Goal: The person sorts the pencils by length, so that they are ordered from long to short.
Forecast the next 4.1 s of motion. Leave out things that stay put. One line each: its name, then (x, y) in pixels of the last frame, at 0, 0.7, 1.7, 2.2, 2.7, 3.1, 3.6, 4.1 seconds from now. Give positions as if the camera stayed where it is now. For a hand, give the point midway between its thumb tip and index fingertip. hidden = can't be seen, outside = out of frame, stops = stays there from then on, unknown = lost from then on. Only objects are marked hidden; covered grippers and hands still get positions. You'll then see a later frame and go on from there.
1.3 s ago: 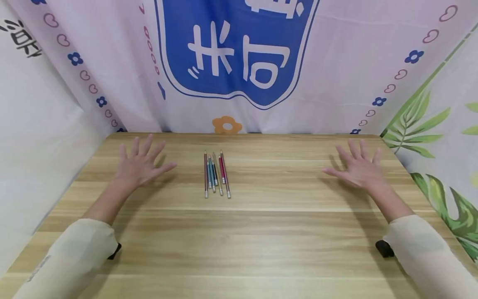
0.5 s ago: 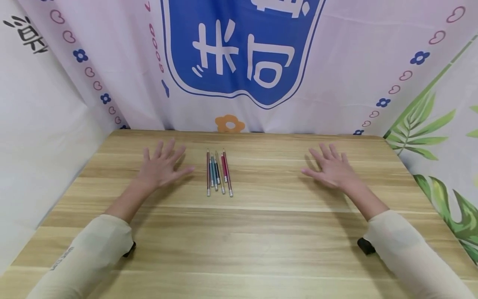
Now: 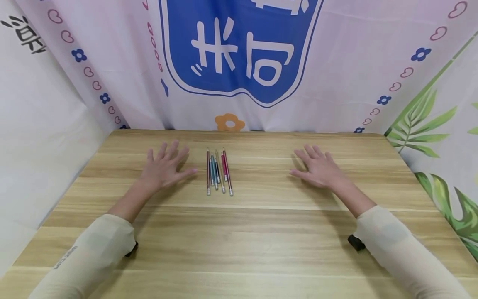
left hand: (185, 158) (194, 160) (199, 162) (198, 167) (199, 170) stops

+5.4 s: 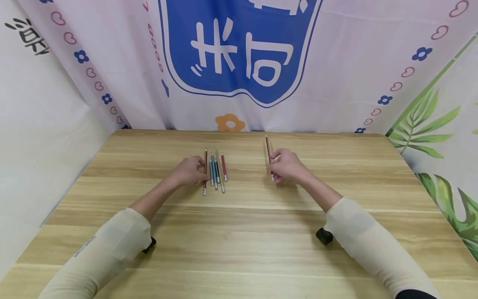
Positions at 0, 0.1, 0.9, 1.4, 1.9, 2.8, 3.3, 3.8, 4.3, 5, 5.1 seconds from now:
long red striped pencil: (270, 159) (272, 158) (287, 156) (294, 156) (301, 157) (320, 163) (328, 163) (333, 166) (337, 169) (343, 173) (342, 174)
long red striped pencil: (205, 172) (204, 172) (200, 169) (200, 168) (201, 167) (209, 164) (215, 161) (224, 160) (233, 161) (242, 163) (244, 162)
left hand: (201, 171) (200, 171) (195, 170) (196, 169) (196, 168) (204, 164) (210, 163) (219, 163) (227, 162) (238, 163) (239, 162)
right hand: (263, 164) (265, 163) (281, 162) (287, 162) (294, 163) (314, 170) (320, 170) (327, 173) (332, 176) (335, 178) (335, 178)

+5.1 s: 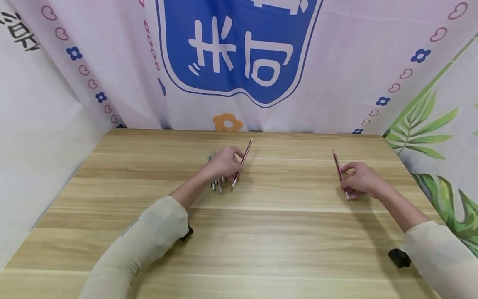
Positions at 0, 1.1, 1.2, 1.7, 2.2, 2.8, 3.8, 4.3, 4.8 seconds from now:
long red striped pencil: (242, 163) (258, 165) (260, 165) (270, 167) (284, 169) (291, 170) (317, 174) (322, 175) (323, 174)
left hand: (237, 163) (253, 165) (255, 165) (265, 167) (278, 169) (286, 171) (311, 176) (317, 178) (317, 180)
right hand: (333, 179) (332, 168) stops

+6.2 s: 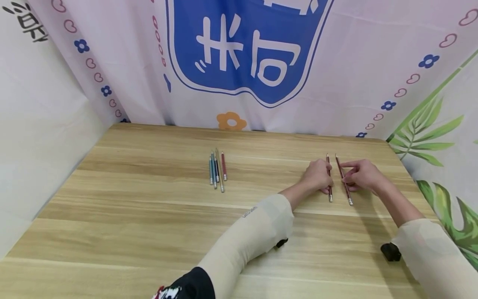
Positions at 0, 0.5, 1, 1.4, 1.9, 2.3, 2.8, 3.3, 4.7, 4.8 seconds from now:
long red striped pencil: (329, 178) (328, 177) (329, 177) (329, 178) (327, 178) (334, 189) stops
left hand: (324, 176) (326, 176) (326, 177) (327, 177) (327, 180) (325, 179) (310, 170) (291, 166) (236, 163) (234, 164)
right hand: (335, 173) (335, 173) (335, 172) (335, 172) (335, 172) (334, 172) (336, 170) (330, 163) (299, 165) (297, 166)

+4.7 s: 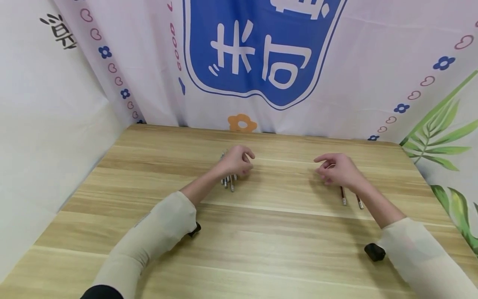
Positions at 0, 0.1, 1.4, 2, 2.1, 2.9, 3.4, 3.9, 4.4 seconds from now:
yellow pencil: (232, 184) (232, 184) (232, 184) (232, 184) (232, 184) (232, 184) (230, 169) stops
short red pencil: (234, 165) (234, 165) (234, 165) (234, 165) (234, 165) (234, 165) (234, 165) (235, 162) (241, 157)
left hand: (246, 163) (245, 164) (226, 160) (220, 159) (218, 159) stops
right hand: (308, 167) (307, 167) (266, 168) (247, 172) (243, 173) (226, 183) stops

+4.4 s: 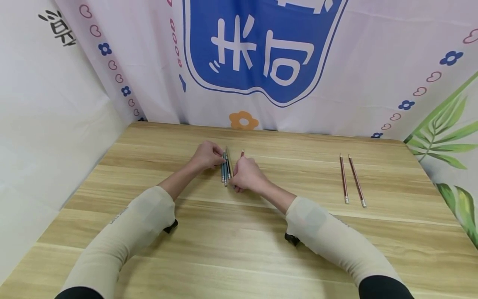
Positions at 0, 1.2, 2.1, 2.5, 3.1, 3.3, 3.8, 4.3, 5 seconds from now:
yellow pencil: (230, 167) (228, 167) (250, 150) (263, 153) (278, 152) (281, 152) (289, 154) (291, 154) (302, 155)
teal pencil: (225, 169) (224, 171) (224, 172) (225, 171) (227, 169) (227, 168) (222, 164) (223, 163) (224, 160)
right hand: (225, 184) (226, 182) (246, 169) (258, 169) (272, 170) (275, 170) (281, 170) (285, 170) (296, 171)

